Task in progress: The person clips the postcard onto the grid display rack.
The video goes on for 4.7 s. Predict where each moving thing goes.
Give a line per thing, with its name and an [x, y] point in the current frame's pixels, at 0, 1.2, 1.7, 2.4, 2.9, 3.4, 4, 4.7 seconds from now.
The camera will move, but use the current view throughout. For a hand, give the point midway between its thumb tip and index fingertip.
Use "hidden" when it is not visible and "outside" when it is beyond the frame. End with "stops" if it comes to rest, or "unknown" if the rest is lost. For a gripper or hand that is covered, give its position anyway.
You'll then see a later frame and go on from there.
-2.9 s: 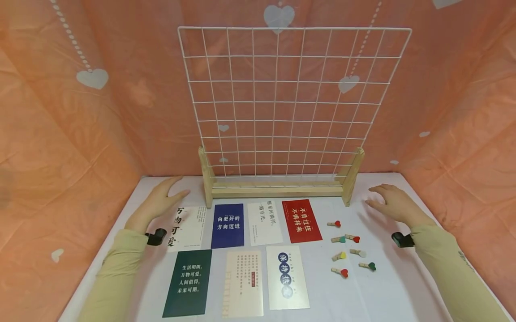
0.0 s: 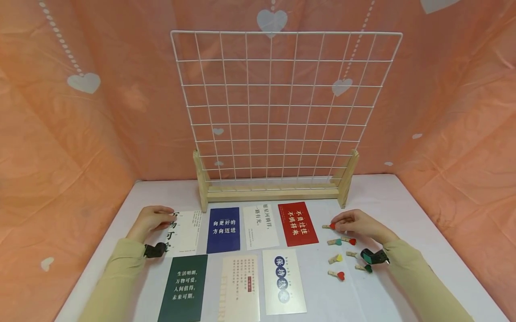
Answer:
white postcard with large dark green calligraphy: [182, 233] [182, 233] [182, 233] [182, 234] [182, 233] [181, 227] [181, 226] [183, 217]
left hand: [171, 216] [171, 216] [171, 216] [172, 216] [171, 214] [166, 209] [168, 208] [166, 200]

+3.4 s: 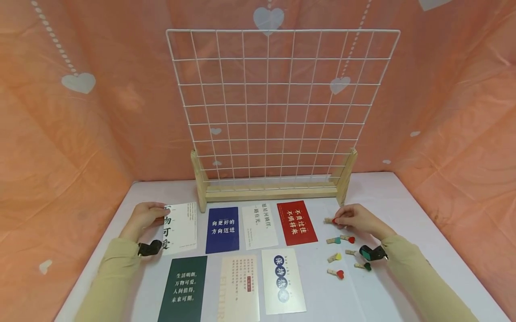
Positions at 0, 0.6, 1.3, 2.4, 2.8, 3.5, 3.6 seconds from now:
white postcard with large dark green calligraphy: [179, 228] [180, 226] [181, 217] [184, 183] [193, 169] [206, 142] [207, 136]
wooden clip with red heart: [332, 221] [332, 220] [335, 217] [328, 191] [315, 178] [288, 136] [284, 127]
left hand: [164, 210] [166, 209] [163, 201] [160, 171] [169, 156] [182, 126] [184, 121]
right hand: [332, 222] [331, 221] [333, 217] [326, 192] [314, 176] [288, 132] [283, 125]

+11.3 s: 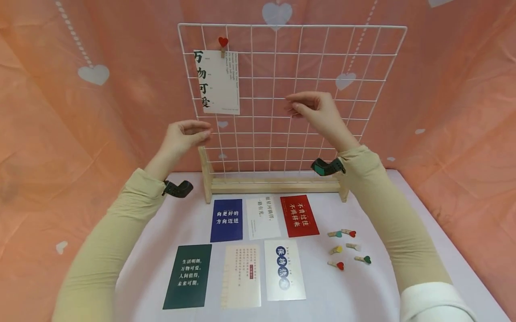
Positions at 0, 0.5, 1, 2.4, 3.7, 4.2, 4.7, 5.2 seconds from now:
left hand: [208, 129] [205, 168] [204, 186] [207, 205] [212, 207] stops
right hand: [287, 102] [322, 144] [344, 169] [353, 226] [348, 233] stops

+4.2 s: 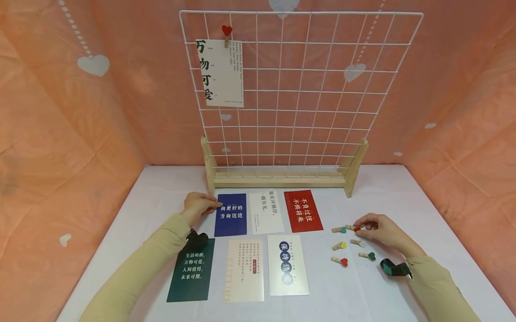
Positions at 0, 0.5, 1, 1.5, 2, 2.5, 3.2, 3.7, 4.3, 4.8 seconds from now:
blue postcard with white text: [231, 215] [230, 215] [230, 215] [231, 213] [233, 208] [231, 203] [233, 192] [238, 187] [244, 183] [249, 172]
wooden clip with red heart: [353, 228] [354, 228] [354, 228] [356, 226] [359, 219] [358, 216] [356, 201] [345, 192] [334, 182] [324, 170]
left hand: [215, 202] [215, 204] [216, 203] [217, 199] [218, 195] [216, 190] [217, 179] [219, 174] [226, 169] [230, 158]
right hand: [352, 230] [353, 230] [353, 230] [354, 229] [357, 221] [358, 218] [355, 201] [343, 192] [332, 180] [323, 169]

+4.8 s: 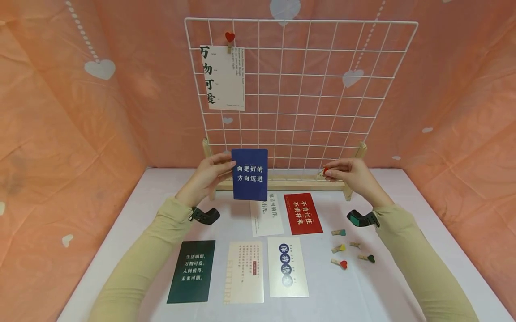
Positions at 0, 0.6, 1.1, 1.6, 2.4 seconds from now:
blue postcard with white text: [250, 174] [252, 159] [256, 139] [257, 127] [263, 108]
wooden clip with red heart: [323, 173] [315, 160] [313, 138] [311, 120] [303, 88]
left hand: [231, 161] [233, 144] [236, 124] [236, 111] [242, 93]
right hand: [322, 172] [315, 158] [313, 137] [311, 118] [303, 85]

